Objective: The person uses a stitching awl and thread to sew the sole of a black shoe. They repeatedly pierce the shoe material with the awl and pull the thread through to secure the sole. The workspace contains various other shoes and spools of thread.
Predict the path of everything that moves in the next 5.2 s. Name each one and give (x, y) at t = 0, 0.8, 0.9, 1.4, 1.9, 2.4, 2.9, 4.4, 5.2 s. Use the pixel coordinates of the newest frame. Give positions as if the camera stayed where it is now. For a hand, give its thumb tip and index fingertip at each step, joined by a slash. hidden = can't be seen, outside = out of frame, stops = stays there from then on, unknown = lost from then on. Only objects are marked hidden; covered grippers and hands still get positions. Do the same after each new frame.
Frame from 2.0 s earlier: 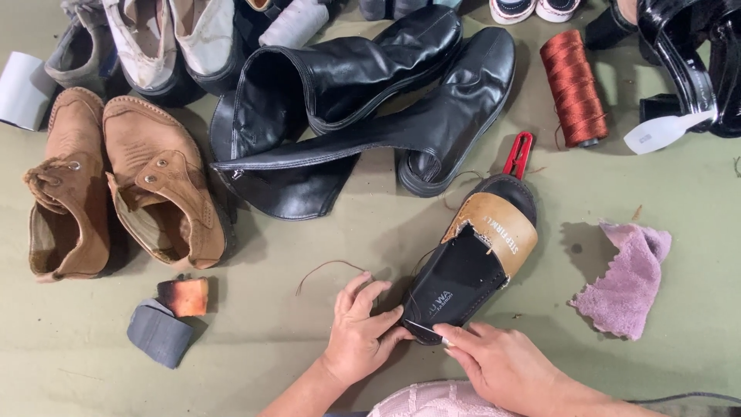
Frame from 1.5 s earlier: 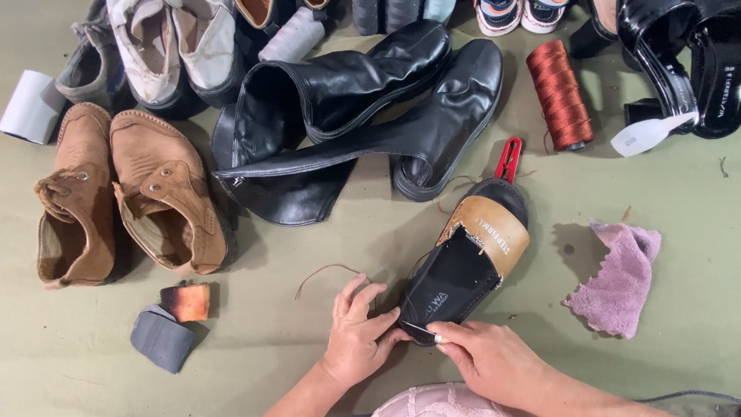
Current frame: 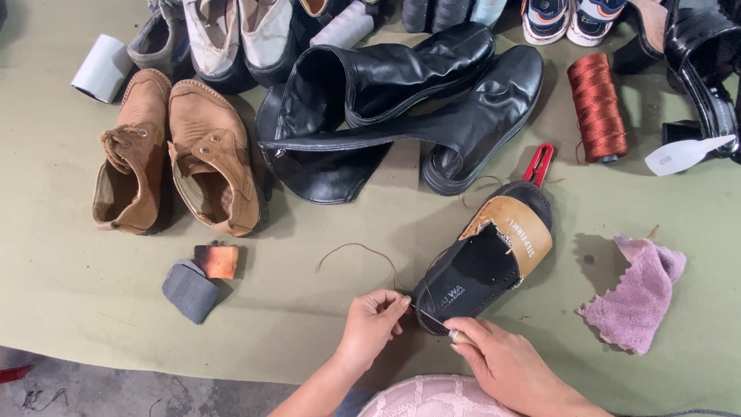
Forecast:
black slide sandal with tan strap: (484, 259) (486, 260) (487, 260) (489, 260) (485, 242) (486, 237) (487, 237) (497, 242) (490, 233)
stitching awl with wooden handle: (455, 335) (455, 336) (456, 336) (464, 338) (448, 308) (446, 302) (446, 303) (450, 298) (444, 283)
left hand: (407, 299)/(404, 313) (416, 289)/(411, 301) (417, 289)/(410, 301) (410, 288)/(407, 300) (352, 257)/(347, 251) (427, 288)/(414, 243) (422, 278)/(418, 244) (414, 266)/(414, 249) (413, 267)/(409, 241)
right hand: (460, 345)/(448, 327) (461, 346)/(447, 326) (461, 346)/(447, 326) (469, 349)/(456, 330) (451, 317)/(440, 302) (449, 314)/(441, 295) (447, 314)/(439, 296) (450, 308)/(444, 289) (447, 289)/(437, 271)

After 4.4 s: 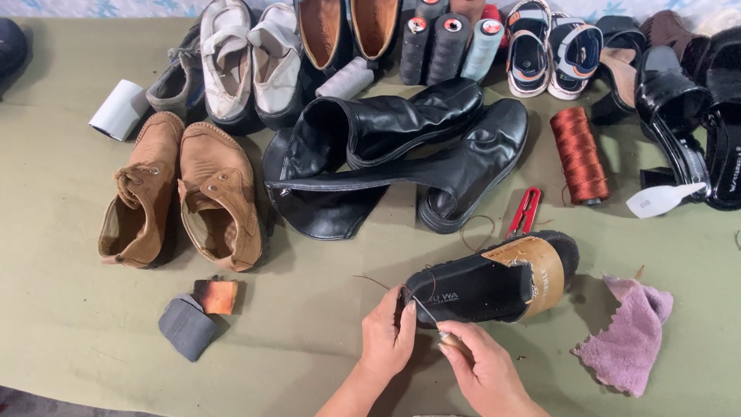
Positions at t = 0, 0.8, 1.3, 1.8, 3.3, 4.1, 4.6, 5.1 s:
stitching awl with wooden handle: (446, 337) (440, 322) (441, 335) (442, 338) (444, 343) stops
left hand: (410, 305)/(410, 288) (409, 306)/(405, 279) (371, 288)/(379, 297) (400, 288)/(396, 303) (390, 280)/(391, 293) (379, 277)/(381, 291) (392, 306)/(391, 318) (384, 300)/(393, 310)
right hand: (447, 347)/(440, 328) (443, 328)/(432, 310) (444, 341)/(433, 324) (445, 345)/(433, 329) (447, 351)/(436, 337) stops

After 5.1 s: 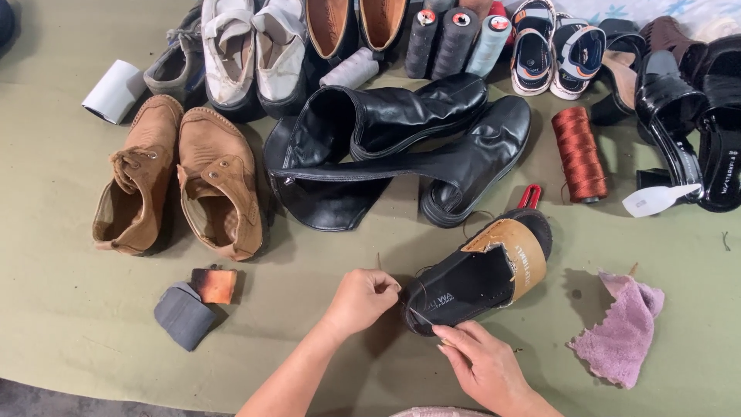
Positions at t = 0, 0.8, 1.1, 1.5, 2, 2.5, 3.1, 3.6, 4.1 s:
length of brown thread: (381, 264) (411, 278) (404, 272) (390, 270) (389, 268) (389, 270) (388, 268) (398, 273) (400, 281)
left hand: (388, 291)/(396, 301) (416, 282)/(415, 294) (397, 272)/(398, 283) (409, 277)/(406, 298) (405, 289)/(403, 301) (394, 295)/(395, 307) (391, 299)/(391, 310) (387, 289)/(388, 287) (397, 304)/(397, 292)

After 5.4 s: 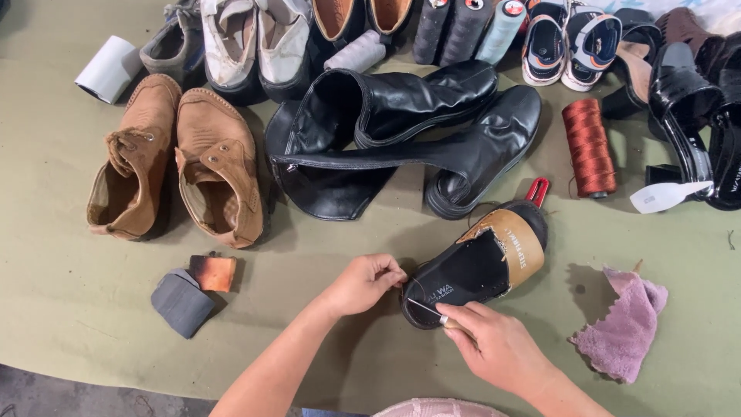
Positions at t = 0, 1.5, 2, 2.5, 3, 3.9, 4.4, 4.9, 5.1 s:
black slide sandal with tan strap: (476, 265) (492, 280) (501, 284) (501, 284) (494, 286) (496, 290) (495, 286) stops
stitching awl with wooden handle: (447, 321) (447, 313) (448, 315) (450, 315) (454, 339) (458, 345) (452, 344) (458, 358) (459, 360)
length of brown thread: (405, 273) (404, 272) (408, 268) (407, 275) (416, 291) (483, 229) stops
left hand: (399, 273)/(399, 284) (397, 261)/(390, 274) (397, 255)/(392, 267) (399, 255)/(396, 266) (418, 271)/(411, 280) (428, 269)/(414, 265) (445, 308)/(446, 298) (443, 313)/(440, 305) (442, 314)/(439, 306)
right hand: (451, 330)/(440, 308) (448, 325)/(443, 305) (450, 327)/(445, 307) (451, 327)/(446, 309) (458, 350)/(447, 337) (458, 356)/(447, 342) (454, 356)/(444, 338) (459, 363)/(443, 344) (462, 363)/(441, 351)

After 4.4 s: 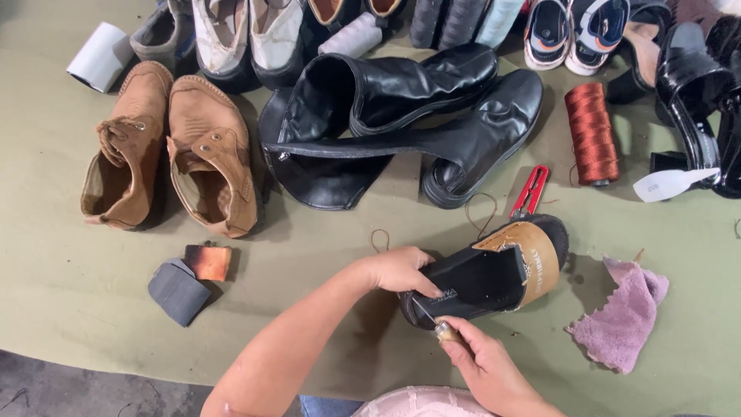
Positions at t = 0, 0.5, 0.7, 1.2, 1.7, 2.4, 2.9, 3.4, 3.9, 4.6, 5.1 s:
black slide sandal with tan strap: (486, 273) (488, 271) (487, 270) (490, 273) (495, 282) (489, 284) (488, 285) (485, 295) stops
stitching awl with wooden handle: (445, 331) (450, 344) (451, 346) (454, 346) (470, 355) (462, 346) (462, 344) (517, 300) (513, 172) stops
length of brown thread: (477, 214) (480, 213) (478, 211) (478, 212) (479, 218) (392, 252) (393, 252) (394, 256) stops
left hand: (438, 295)/(439, 286) (435, 300)/(433, 292) (435, 301)/(432, 294) (435, 304)/(431, 296) (435, 303)/(429, 293) (418, 307)/(409, 302) (411, 308)/(411, 313) (406, 304)/(402, 314) (402, 297)/(397, 308) (401, 314)/(401, 308) (404, 312)/(411, 305)
right hand: (447, 343)/(437, 325) (452, 350)/(437, 331) (454, 350)/(434, 338) (457, 360)/(452, 326) (471, 368)/(458, 342) (466, 366)/(458, 331) (465, 360)/(459, 326) (521, 320)/(517, 286) (443, 281)/(444, 268) (425, 280)/(422, 286) (417, 302)/(415, 306)

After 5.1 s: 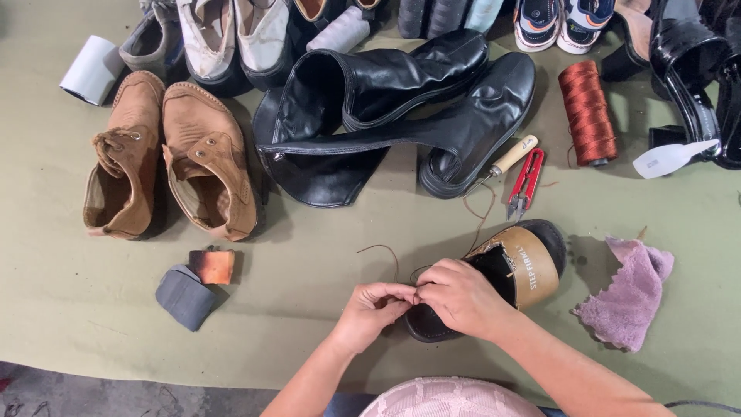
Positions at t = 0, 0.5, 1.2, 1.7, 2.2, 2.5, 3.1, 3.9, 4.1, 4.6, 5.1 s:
black slide sandal with tan strap: (489, 280) (490, 283) (491, 280) (489, 278) (488, 279) (486, 280) (477, 273) stops
length of brown thread: (394, 255) (394, 256) (394, 252) (393, 252) (392, 252) (392, 252) (391, 244) (401, 272) (403, 276) (399, 279) (393, 275)
left hand: (409, 304)/(415, 297) (407, 297)/(413, 279) (412, 295)/(412, 270) (409, 300)/(409, 273) (406, 296)/(407, 267) (399, 296)/(405, 272) (371, 288)/(372, 292) (402, 264)/(381, 283) (402, 265)/(401, 273) (348, 215)/(354, 221) (366, 222)/(362, 233)
right hand: (422, 294)/(420, 297) (425, 311)/(426, 314) (429, 297)/(428, 296) (426, 302)/(416, 300) (433, 298)/(419, 293) (429, 294)/(419, 284) (427, 346)/(433, 351) (414, 299)/(415, 277) (421, 292)/(425, 293) (421, 299)/(427, 300) (418, 292)/(428, 298)

